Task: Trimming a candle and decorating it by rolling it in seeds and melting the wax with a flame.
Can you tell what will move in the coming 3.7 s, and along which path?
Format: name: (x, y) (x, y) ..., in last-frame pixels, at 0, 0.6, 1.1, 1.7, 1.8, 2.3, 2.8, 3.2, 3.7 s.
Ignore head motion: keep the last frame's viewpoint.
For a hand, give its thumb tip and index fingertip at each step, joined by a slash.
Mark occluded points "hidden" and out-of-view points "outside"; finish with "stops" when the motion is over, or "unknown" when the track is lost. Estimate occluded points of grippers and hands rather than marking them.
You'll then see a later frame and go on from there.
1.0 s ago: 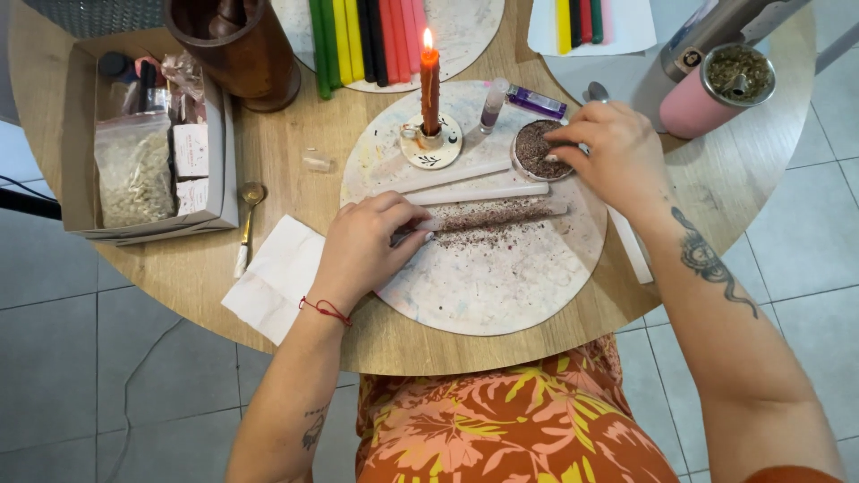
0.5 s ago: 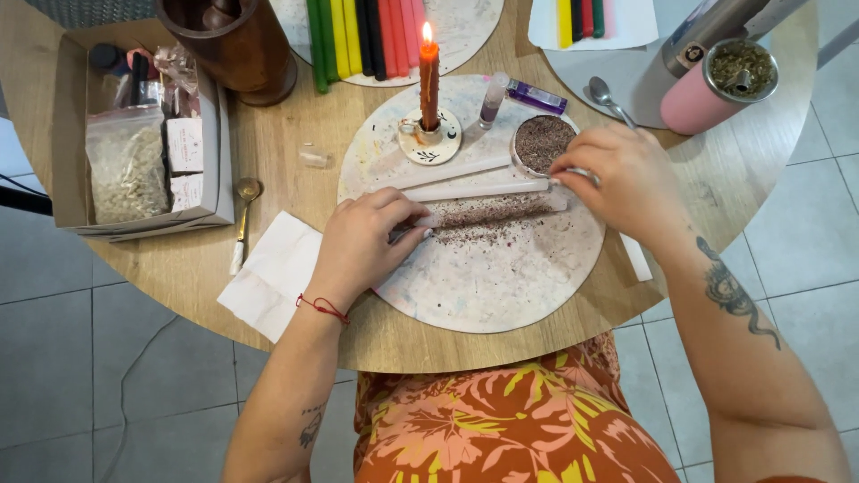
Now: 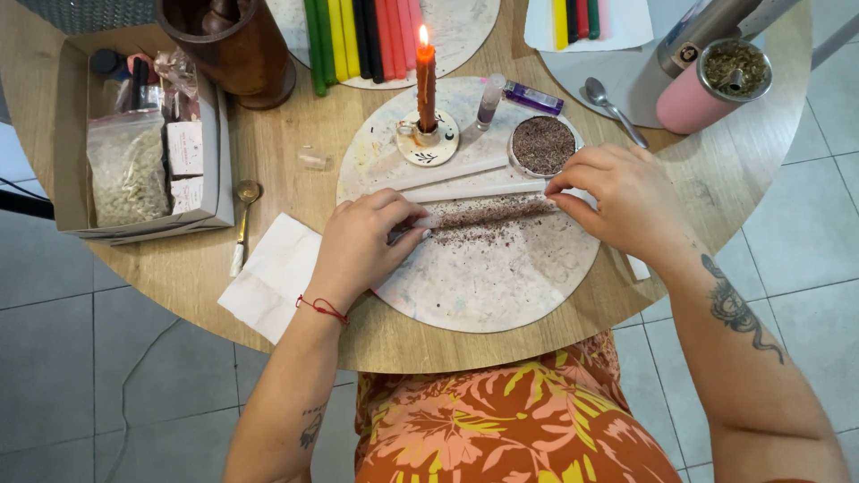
seed-coated white candle: (485, 211) (485, 210) (484, 210) (481, 211) (480, 210) (475, 212) (474, 213) (466, 213) (456, 214)
right hand: (552, 195)/(556, 192) (555, 197)/(559, 193) (555, 194)/(558, 191) (509, 205)/(512, 201) (509, 204)/(512, 199) (483, 206)/(489, 203) (487, 207)/(493, 204) (474, 207)/(479, 204) (462, 209)/(467, 206)

